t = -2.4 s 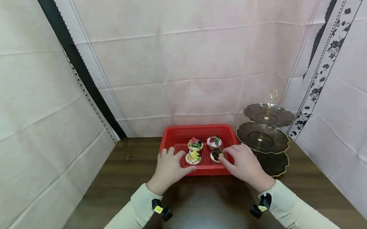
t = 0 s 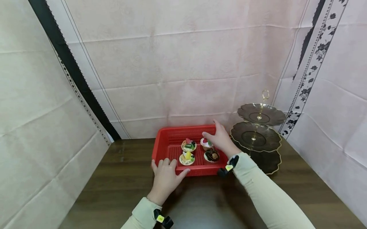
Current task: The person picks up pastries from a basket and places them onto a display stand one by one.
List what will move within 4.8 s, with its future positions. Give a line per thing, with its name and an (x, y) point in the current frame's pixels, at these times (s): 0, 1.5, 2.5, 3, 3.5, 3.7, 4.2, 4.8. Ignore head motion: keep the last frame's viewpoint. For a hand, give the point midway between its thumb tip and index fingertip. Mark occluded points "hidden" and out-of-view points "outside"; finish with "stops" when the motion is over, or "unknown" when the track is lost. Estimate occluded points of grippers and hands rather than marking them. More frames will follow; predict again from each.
cupcake with white frosting and red and green fruit: (206, 143) (206, 142) (207, 140) (209, 139) (211, 137) (213, 136) (224, 133) (256, 114)
right hand: (207, 127) (206, 143) (206, 143) (207, 139) (210, 136) (211, 135) (222, 131) (253, 111)

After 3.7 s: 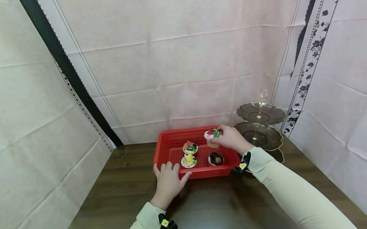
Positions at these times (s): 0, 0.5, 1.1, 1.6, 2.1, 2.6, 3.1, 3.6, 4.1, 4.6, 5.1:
cupcake with white frosting and red and green fruit: (213, 137) (223, 133) (253, 112) (265, 110) (263, 111) stops
right hand: (212, 136) (222, 131) (251, 109) (263, 109) (262, 112) (263, 113) (262, 114) (261, 111) stops

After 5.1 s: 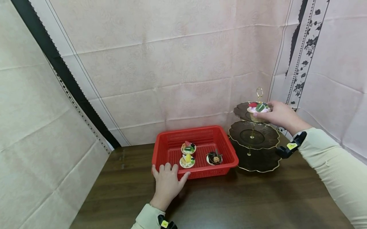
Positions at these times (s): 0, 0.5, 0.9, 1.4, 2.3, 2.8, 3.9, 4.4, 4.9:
round pink cake with chocolate topping: (214, 158) (214, 158) (214, 158) (214, 158) (214, 158) (214, 158) (211, 156) (212, 150) (220, 145)
right hand: (259, 110) (260, 110) (261, 109) (263, 102) (218, 133) (208, 145) (209, 157) (210, 152) (217, 144)

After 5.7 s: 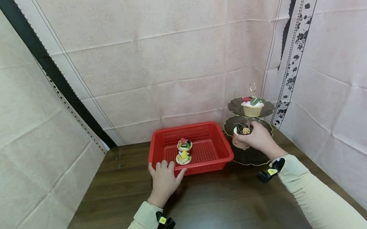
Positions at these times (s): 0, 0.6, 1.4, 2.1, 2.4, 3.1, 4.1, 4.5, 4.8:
round pink cake with chocolate topping: (242, 135) (259, 131) stops
right hand: (240, 132) (256, 127) (255, 125) (253, 126) (252, 125) (257, 121) (235, 135) (205, 140) (190, 145)

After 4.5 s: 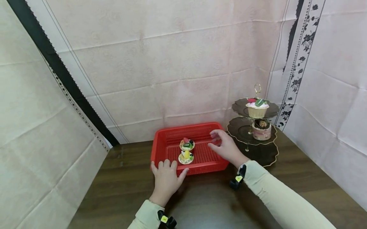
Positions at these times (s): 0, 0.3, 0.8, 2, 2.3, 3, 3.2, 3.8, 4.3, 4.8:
round pink cake with yellow fruit topping: (186, 157) (186, 157) (186, 157) (188, 150) (192, 147) (210, 138) (215, 135) (230, 129) (239, 127) (244, 128)
right hand: (208, 140) (192, 145) (182, 155) (185, 153) (188, 149) (206, 137) (212, 133) (227, 126) (237, 124) (241, 124)

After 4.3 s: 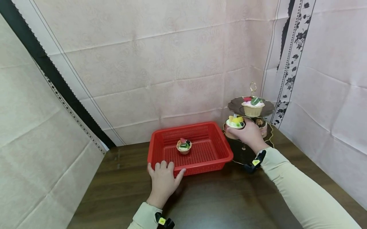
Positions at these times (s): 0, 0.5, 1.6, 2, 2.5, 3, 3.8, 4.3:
round pink cake with yellow fruit topping: (235, 127) (239, 127) (242, 129) stops
right hand: (233, 123) (237, 123) (241, 125) (241, 125) (242, 126) (246, 126) (220, 130) (201, 132)

